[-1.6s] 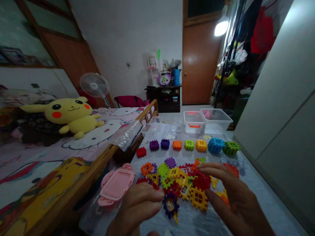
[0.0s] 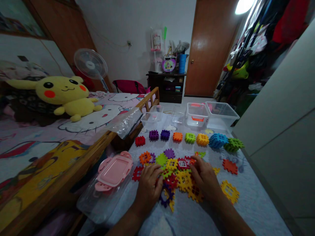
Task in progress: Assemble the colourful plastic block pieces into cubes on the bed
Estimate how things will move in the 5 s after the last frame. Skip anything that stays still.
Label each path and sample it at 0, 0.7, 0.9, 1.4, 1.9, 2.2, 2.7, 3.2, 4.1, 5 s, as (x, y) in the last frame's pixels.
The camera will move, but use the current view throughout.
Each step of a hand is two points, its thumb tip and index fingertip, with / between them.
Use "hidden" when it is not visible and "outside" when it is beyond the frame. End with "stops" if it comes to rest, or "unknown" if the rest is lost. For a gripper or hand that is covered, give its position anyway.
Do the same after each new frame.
yellow square block piece: (172, 165) (172, 165) (172, 165) (170, 165) (169, 164) (187, 161) (188, 160) (203, 137) (201, 137) (203, 137)
yellow block piece with white window: (184, 180) (182, 190) (184, 185) (181, 182) stops
left hand: (161, 176)/(164, 172) (171, 167)/(177, 158) (171, 164)/(174, 155) (157, 155)/(163, 151) stops
right hand: (193, 165)/(190, 159) (186, 201)/(181, 185) (185, 196)/(182, 181) (168, 166)/(173, 161) (169, 171)/(173, 161) (186, 167)/(188, 160) (189, 167)/(189, 160) (205, 142)/(205, 135) (202, 143)/(201, 136) (204, 163)/(198, 162)

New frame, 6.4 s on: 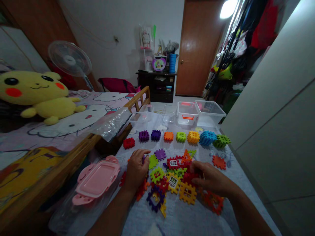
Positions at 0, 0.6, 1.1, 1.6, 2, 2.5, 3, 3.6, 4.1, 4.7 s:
red solid square block piece: hidden hidden (186, 165) (183, 168) (183, 168) (137, 138) (130, 141) stops
left hand: (147, 157)/(151, 153) (147, 157)/(151, 153) (158, 160)/(161, 154) (181, 180)/(182, 165) (183, 179)/(181, 166) (136, 145)/(137, 139) (128, 148)/(130, 141) (128, 148)/(133, 137) (154, 177)/(161, 164) (172, 172)/(174, 162)
right hand: (194, 180)/(194, 178) (194, 168)/(191, 159) (185, 174)/(182, 158) (196, 162)/(190, 152) (196, 162)/(189, 155) (195, 160)/(190, 155) (194, 160)/(190, 156) (194, 160)/(190, 157) (197, 163)/(194, 165) (195, 166)/(193, 168)

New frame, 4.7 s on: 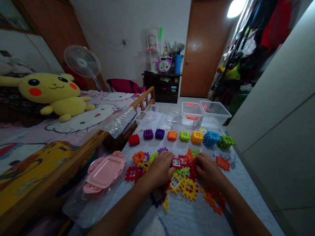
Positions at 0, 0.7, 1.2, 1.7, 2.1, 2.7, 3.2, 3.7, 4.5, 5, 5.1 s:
red block piece with white window: (176, 163) (175, 158) (178, 158) (185, 162) (185, 163) (186, 166) (187, 161) (157, 145) (134, 136) stops
left hand: (174, 169)/(177, 160) (177, 164)/(175, 153) (181, 165)/(180, 154) (187, 171)/(187, 160) (186, 172)/(185, 161) (187, 176)/(185, 164) (188, 170)/(189, 158) (156, 152)/(159, 142) (132, 144)/(136, 135) (142, 142)/(145, 127) (153, 148)/(155, 132)
right hand: (198, 166)/(195, 167) (197, 172)/(194, 162) (190, 169)/(186, 154) (202, 160)/(197, 152) (203, 160)/(197, 153) (200, 162)/(194, 154) (190, 170)/(187, 154) (192, 164)/(190, 153) (192, 163)/(190, 155) (204, 163)/(198, 155) (202, 167)/(197, 157)

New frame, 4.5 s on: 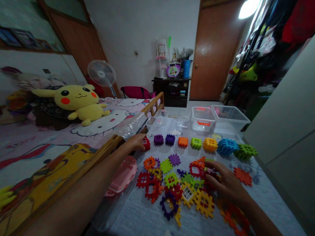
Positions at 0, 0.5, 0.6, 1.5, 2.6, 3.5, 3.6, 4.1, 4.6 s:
left hand: (144, 150)/(147, 141) (153, 148)/(156, 133) (164, 154)/(166, 138) (191, 174)/(195, 168) (194, 168)/(202, 162) (194, 176)/(197, 170) (194, 175)/(196, 169) (189, 172)/(192, 163) (190, 179)/(193, 168)
right hand: (207, 174)/(203, 164) (220, 174)/(212, 165) (218, 179)/(212, 167) (214, 170)/(210, 164) (203, 176)/(199, 160) (212, 168)/(208, 160) (212, 168)/(208, 161) stops

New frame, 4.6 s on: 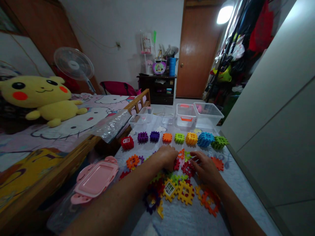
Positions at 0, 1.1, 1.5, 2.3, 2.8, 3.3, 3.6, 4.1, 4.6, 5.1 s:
red open-frame block pieces: (176, 164) (177, 164) (175, 159) (128, 139) stops
lime green lattice block piece: (155, 176) (155, 176) (155, 176) (155, 176) (155, 176) (155, 176) (155, 176) (155, 176) (157, 176) (152, 160)
left hand: (173, 172)/(176, 161) (173, 169)/(175, 161) (174, 167)/(174, 157) (125, 144)/(127, 138) (125, 145)/(128, 139) (141, 150)/(144, 132) (159, 176)/(166, 171) (145, 173)/(153, 167) (159, 183)/(160, 170) (152, 172)/(160, 164)
right hand: (192, 160)/(189, 155) (192, 161)/(188, 156) (192, 161)/(189, 155) (192, 160)/(190, 156) (192, 160)/(190, 156) (200, 160)/(195, 161) (194, 170)/(188, 163) (189, 166)/(185, 166) (189, 163)/(187, 157) (189, 169)/(186, 158)

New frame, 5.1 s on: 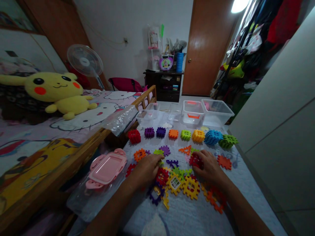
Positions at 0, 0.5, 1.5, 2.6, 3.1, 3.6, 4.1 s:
red lattice block piece: (195, 161) (195, 161) (190, 163) (181, 166) (161, 161) (153, 164) (156, 170)
lime green lattice block piece: (158, 155) (159, 155) (161, 155) (165, 157) stops
left hand: (158, 166)/(166, 159) (155, 158)/(163, 151) (157, 158)/(162, 151) (180, 175)/(190, 160) (161, 168)/(167, 150) (151, 172)/(158, 158) (155, 178)/(162, 163)
right hand: (195, 165)/(192, 155) (195, 165)/(191, 154) (191, 163)/(188, 154) (183, 172)/(181, 149) (189, 193)/(184, 171) (186, 175)/(179, 161) (174, 173)/(170, 172)

